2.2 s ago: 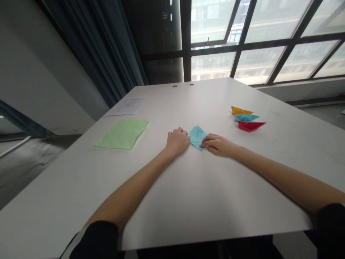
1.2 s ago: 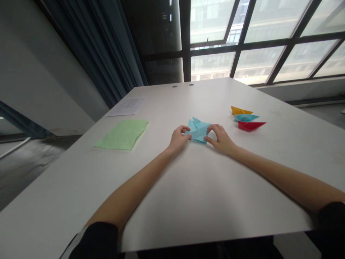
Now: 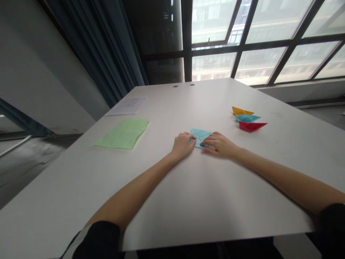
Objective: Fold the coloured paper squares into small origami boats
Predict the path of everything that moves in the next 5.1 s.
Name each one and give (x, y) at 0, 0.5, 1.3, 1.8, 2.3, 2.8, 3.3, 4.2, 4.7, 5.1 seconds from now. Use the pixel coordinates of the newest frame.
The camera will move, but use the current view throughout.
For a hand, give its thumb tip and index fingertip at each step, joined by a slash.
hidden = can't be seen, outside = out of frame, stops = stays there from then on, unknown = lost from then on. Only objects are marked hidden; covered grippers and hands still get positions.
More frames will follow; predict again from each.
left hand: (195, 140)/(196, 140) (194, 141)/(193, 135) (186, 139)/(191, 139) (196, 143)/(196, 142) (202, 147)/(197, 141) (193, 140)/(188, 139) (188, 138)/(189, 136) (199, 146)/(198, 140) (200, 147)/(193, 142) (199, 146)/(192, 139)
right hand: (203, 149)/(202, 146) (209, 139)/(207, 132) (210, 139)/(209, 138) (208, 141)/(207, 139) (206, 144)/(202, 139) (203, 147)/(202, 139) (203, 147)/(202, 139) (203, 147)/(201, 139) (203, 145)/(204, 140) (205, 143)/(204, 137)

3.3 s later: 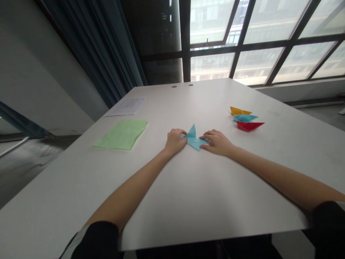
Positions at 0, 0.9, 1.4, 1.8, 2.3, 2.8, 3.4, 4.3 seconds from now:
light blue folded origami paper: (195, 140) (198, 142) (198, 142) (197, 142) (197, 139) (196, 132) (198, 136) (202, 138)
left hand: (185, 138)/(187, 136) (197, 146)/(196, 140) (198, 147)/(190, 143) (196, 146)/(190, 139) (190, 137)/(190, 131) (196, 133)/(192, 135) (200, 135)/(197, 134) (200, 139)/(201, 134)
right hand: (201, 147)/(200, 139) (201, 147)/(199, 139) (201, 146)/(202, 140) (203, 143)/(202, 137) (205, 139)/(205, 137) (203, 142)/(202, 139) (199, 144)/(199, 138) (203, 141)/(200, 132)

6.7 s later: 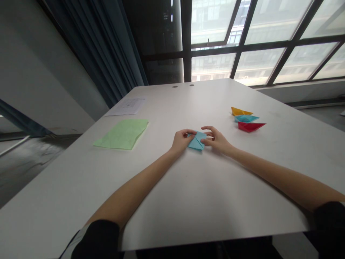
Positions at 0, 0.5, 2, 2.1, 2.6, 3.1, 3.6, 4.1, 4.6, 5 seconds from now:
left hand: (195, 136)/(196, 134) (194, 135)/(194, 133) (196, 145)/(197, 144) (196, 145)/(197, 144) (197, 144)/(198, 146) (193, 141)/(198, 139) (196, 144)/(201, 144) (194, 144)/(199, 143) (194, 143)/(199, 143) (193, 145)/(193, 147)
right hand: (202, 142)/(202, 131) (201, 141)/(202, 131) (208, 144)/(201, 142) (208, 145)/(201, 142) (207, 143)/(204, 143) (207, 140)/(201, 134) (206, 140)/(201, 139) (206, 140)/(200, 138) (206, 140)/(201, 137) (206, 141)/(207, 141)

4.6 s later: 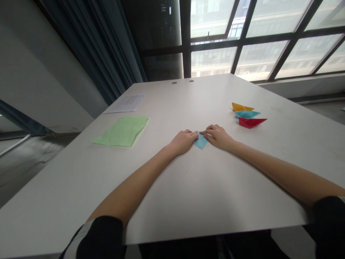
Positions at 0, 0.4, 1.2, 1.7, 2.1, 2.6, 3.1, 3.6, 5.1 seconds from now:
light blue folded origami paper: (201, 140) (200, 139) (200, 139) (201, 137) (198, 130) (198, 134) (199, 137) (199, 139) (201, 140)
left hand: (193, 139)/(198, 139) (192, 141)/(192, 143) (188, 139)/(191, 141) (192, 135)/(193, 136) (192, 131)/(192, 132) (191, 136)/(192, 135) (192, 137)/(194, 135) (190, 137)/(194, 136) (200, 145)/(201, 143)
right hand: (205, 136)/(200, 133) (205, 136)/(206, 137) (207, 136)/(205, 137) (207, 135)/(204, 135) (208, 130)/(205, 129) (207, 134)/(205, 132) (207, 136)/(204, 134) (205, 141)/(203, 137) (206, 140)/(202, 140)

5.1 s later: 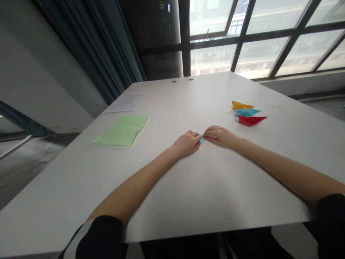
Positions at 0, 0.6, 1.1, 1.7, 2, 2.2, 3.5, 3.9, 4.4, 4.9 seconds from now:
light blue folded origami paper: (202, 139) (199, 137) (199, 137) (202, 138) (201, 134) (199, 128) (200, 130) (200, 130) (202, 133) (202, 135)
left hand: (201, 143)/(201, 142) (201, 143)/(198, 140) (202, 143)/(191, 139) (201, 144)/(199, 136) (201, 143)/(198, 137) (199, 134)/(197, 133) (196, 129)/(197, 128) (201, 133)/(197, 130) (198, 140)/(200, 136) (199, 135)/(199, 132)
right hand: (206, 138)/(203, 139) (205, 139)/(202, 139) (205, 138)/(203, 139) (205, 136)/(202, 135) (205, 135)/(204, 135) (203, 133)/(203, 132) (206, 129)/(203, 127) (204, 131)/(203, 127) (205, 128)/(203, 125) (204, 130)/(204, 130)

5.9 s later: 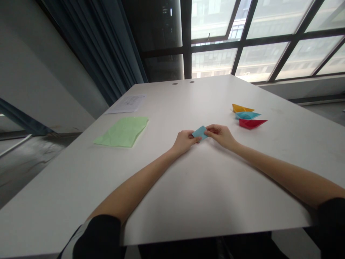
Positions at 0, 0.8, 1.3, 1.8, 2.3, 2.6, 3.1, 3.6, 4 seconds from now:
light blue folded origami paper: (200, 132) (201, 138) (202, 139) (201, 140) (202, 140) (202, 140) (204, 129) (203, 129) (201, 132)
left hand: (201, 138)/(199, 140) (200, 133)/(200, 134) (195, 135)/(196, 135) (194, 136)/(197, 136) (197, 139)/(200, 138) (198, 139)/(201, 138) (196, 134)/(195, 127) (201, 133)/(197, 126) (202, 134)/(197, 129)
right hand: (205, 133)/(203, 131) (204, 135)/(203, 133) (209, 134)/(204, 133) (206, 137)/(202, 136) (206, 137)/(203, 137) (205, 138)/(203, 137) (209, 128)/(209, 128) (206, 129)/(207, 130) (204, 133)/(205, 133)

